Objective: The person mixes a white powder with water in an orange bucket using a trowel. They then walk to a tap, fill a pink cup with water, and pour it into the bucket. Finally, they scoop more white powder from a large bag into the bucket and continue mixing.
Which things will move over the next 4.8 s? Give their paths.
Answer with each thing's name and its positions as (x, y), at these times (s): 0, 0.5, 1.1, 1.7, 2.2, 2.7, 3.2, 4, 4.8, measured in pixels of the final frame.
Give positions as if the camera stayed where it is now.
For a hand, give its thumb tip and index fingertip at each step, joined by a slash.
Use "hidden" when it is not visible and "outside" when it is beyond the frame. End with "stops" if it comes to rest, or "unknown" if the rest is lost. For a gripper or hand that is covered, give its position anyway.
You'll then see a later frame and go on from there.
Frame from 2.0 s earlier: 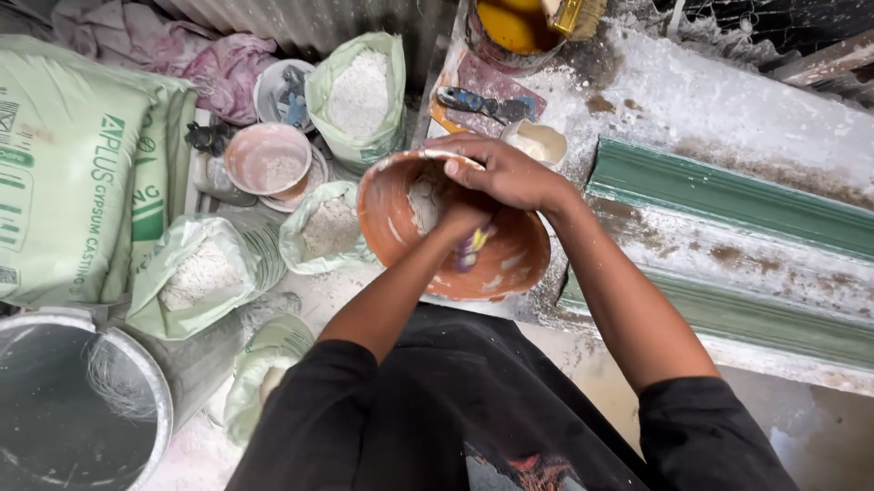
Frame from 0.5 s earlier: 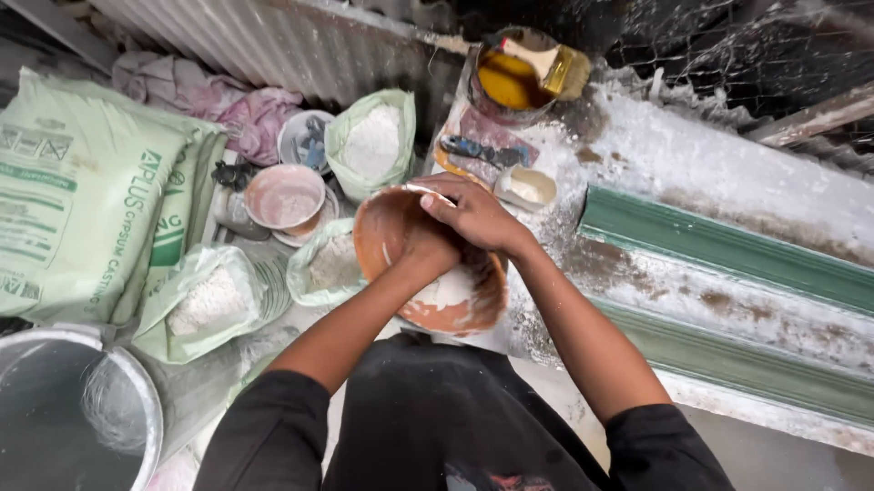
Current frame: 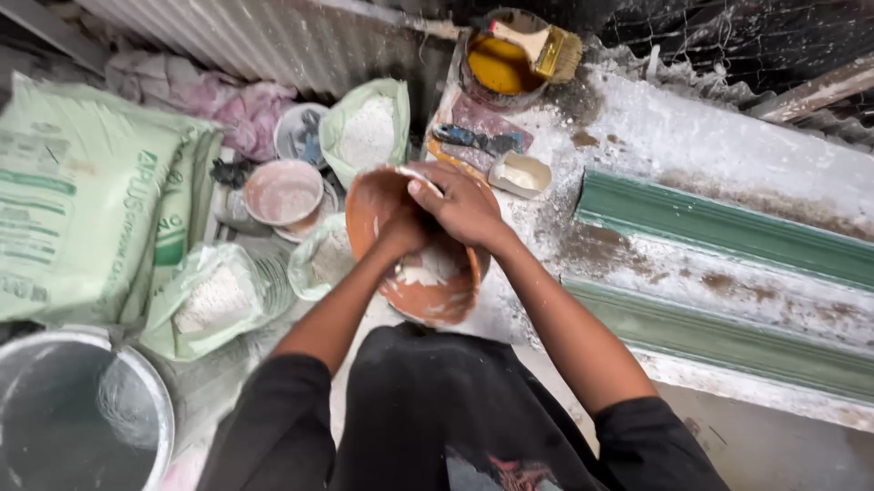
orange bucket: (417, 245) (428, 234) (428, 225) (467, 230) (487, 232) (479, 240) (464, 233) (510, 241) (351, 310)
purple-handled trowel: hidden hidden (464, 264) (397, 221) (480, 294) (495, 223) (467, 235) (391, 164) (496, 159)
left hand: (434, 210)/(436, 197) (407, 219)/(405, 222) (432, 272)/(433, 270) (411, 215)/(403, 218) (511, 248)/(504, 249) (489, 235)/(489, 237) (490, 219)/(482, 222) (401, 150)/(402, 140) (269, 311)/(305, 295)
right hand: (410, 194)/(403, 174) (432, 180)/(427, 163) (446, 166)/(439, 155) (513, 185)/(504, 167) (562, 244)/(565, 215) (552, 248)/(565, 219) (536, 226)/(542, 201) (571, 271)/(590, 235) (433, 226)/(414, 233)

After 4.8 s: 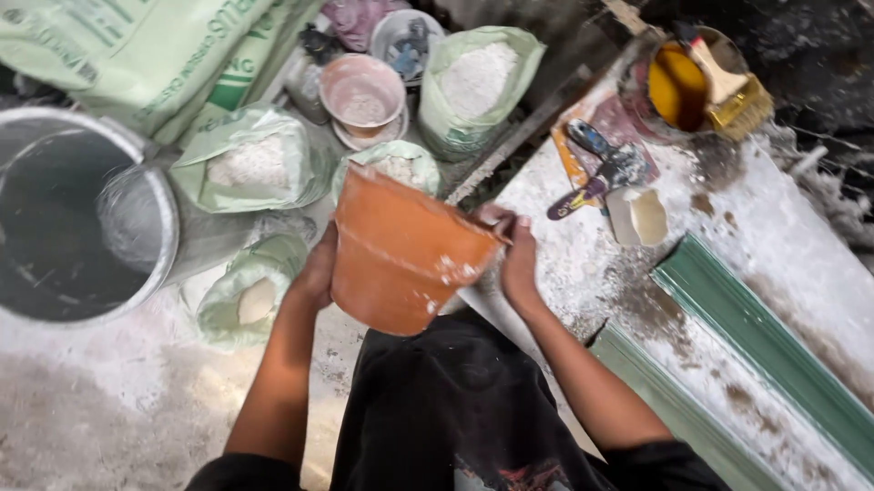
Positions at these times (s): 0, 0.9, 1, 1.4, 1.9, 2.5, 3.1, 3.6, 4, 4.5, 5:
orange bucket: (407, 252) (410, 149) (427, 163) (507, 183) (627, 303) (576, 285) (570, 256) (564, 255) (552, 239) (538, 228) (522, 231)
wide paintbrush: (724, 87) (724, 87) (724, 87) (724, 87) (724, 87) (724, 87) (722, 42) (804, 41) (700, 49) (563, 192) (491, 267)
left hand: (330, 214)/(366, 214) (457, 212)/(435, 153) (452, 199)/(422, 133) (397, 178)/(412, 158) (564, 210)/(566, 195) (691, 113)/(676, 95) (726, 56)/(709, 56) (785, 65)/(810, 49) (707, 41)/outside (515, 228)/(500, 223) (508, 272)/(506, 266)
right hand: (530, 215)/(502, 209) (478, 160)/(457, 135) (506, 162)/(484, 136) (620, 203)/(616, 172) (669, 382)/(668, 360) (629, 342)/(630, 320) (637, 306)/(635, 276) (632, 302)/(631, 272) (604, 295)/(588, 298) (579, 300)/(613, 247) (564, 302)/(593, 252)

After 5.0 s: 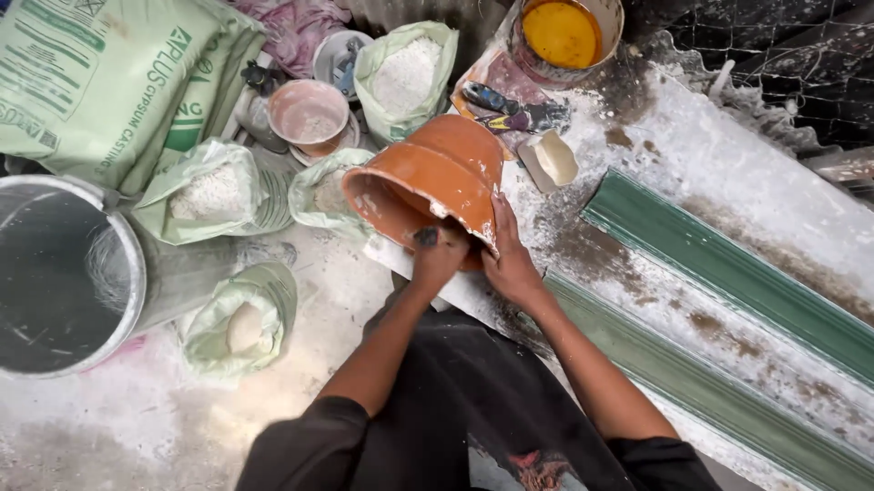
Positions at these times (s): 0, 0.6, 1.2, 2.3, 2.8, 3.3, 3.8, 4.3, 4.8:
orange bucket: (430, 188) (472, 202) (447, 187) (464, 176) (439, 177) (451, 177) (433, 165) (420, 178) (444, 212)
wide paintbrush: (429, 237) (449, 232) (420, 222) hidden (426, 241) (439, 237) (452, 233) (439, 223) (431, 199)
left hand: (449, 241)/(446, 235) (462, 235)/(458, 220) (434, 210)/(431, 207) (457, 213)/(456, 192) (457, 249)/(465, 240) (461, 207)/(459, 198) (463, 229)/(456, 220) (462, 217)/(455, 200) (444, 205)/(435, 211)
right hand: (490, 250)/(499, 194) (516, 260)/(544, 181) (493, 259)/(522, 198) (509, 254)/(531, 189) (493, 255)/(521, 198) (501, 254)/(528, 188) (486, 245)/(507, 183) (475, 219)/(497, 165) (480, 156)/(468, 126)

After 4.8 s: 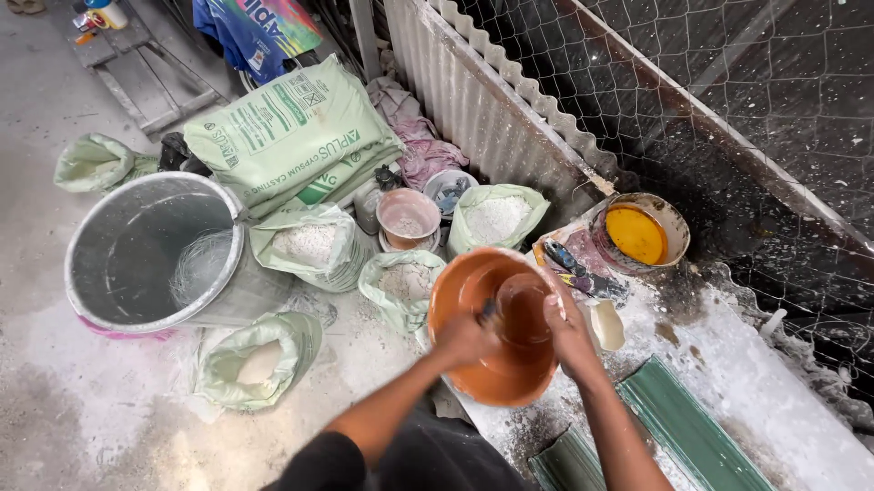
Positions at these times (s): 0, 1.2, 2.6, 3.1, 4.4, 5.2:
orange bucket: (497, 326) (488, 319) (514, 348) outside outside outside
wide paintbrush: (488, 314) (483, 316) (464, 237) (645, 227) hidden hidden
left hand: (495, 324)/(485, 326) (484, 310)/(486, 294) (482, 257)/(475, 259) (646, 226)/(645, 227) outside outside
right hand: (543, 294)/(539, 270) (508, 266)/(495, 257) (556, 373)/(582, 343) outside outside outside

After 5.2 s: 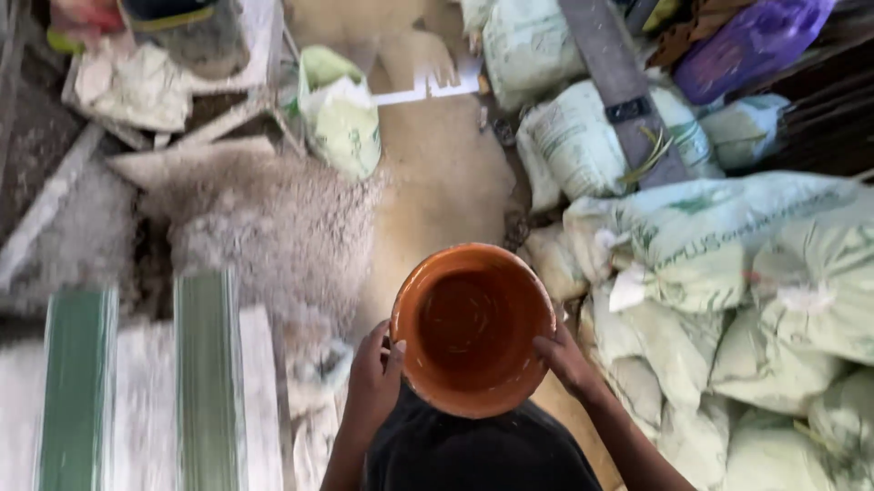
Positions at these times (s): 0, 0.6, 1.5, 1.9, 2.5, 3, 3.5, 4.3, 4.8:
orange bucket: (472, 330) (440, 112) outside outside outside outside outside outside (523, 23)
left hand: (400, 342)/(389, 320) (377, 75)/(376, 69) outside outside outside outside outside outside (541, 16)/(543, 24)
right hand: (534, 343)/(527, 309) (488, 130)/(496, 104) outside outside outside outside outside outside outside

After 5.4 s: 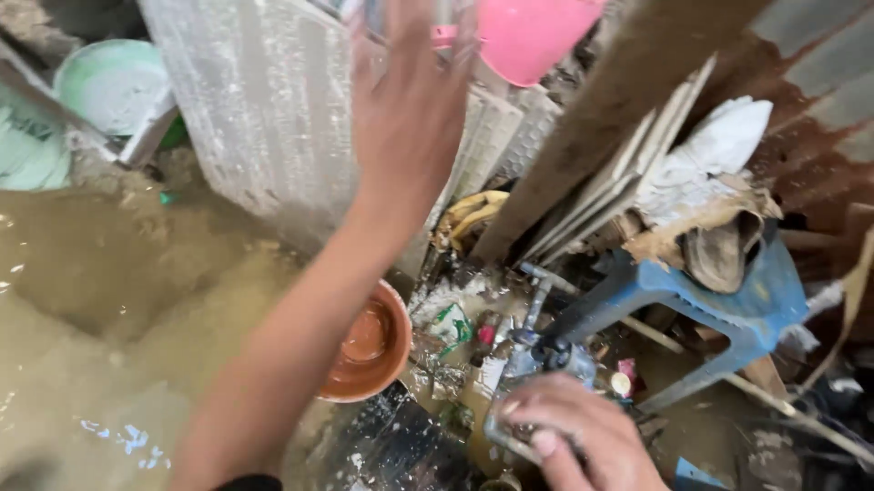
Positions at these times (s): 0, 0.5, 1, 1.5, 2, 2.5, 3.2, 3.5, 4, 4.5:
pink cup with handle: (530, 34) (250, 156) (468, 322) (475, 308) (463, 331) (455, 325) (464, 317) stops
black tap handle: (549, 355) (532, 334) (529, 334) (530, 339) (527, 341) (526, 331) stops
left hand: (430, 89)/(440, 21) (341, 298)/(341, 261) (460, 374)/(465, 374) (458, 361)/(458, 362) (438, 368)/(433, 375) (427, 376)/(421, 382) (434, 374)/(430, 385) (437, 372)/(432, 389) stops
right hand: (519, 441)/(490, 413) (533, 378)/(524, 343) (511, 330)/(519, 320) (514, 330)/(525, 320) (508, 330)/(520, 322) (515, 332)/(519, 321) (530, 335)/(528, 324) (544, 338)/(533, 320) (546, 348)/(528, 323) (549, 348)/(529, 326)

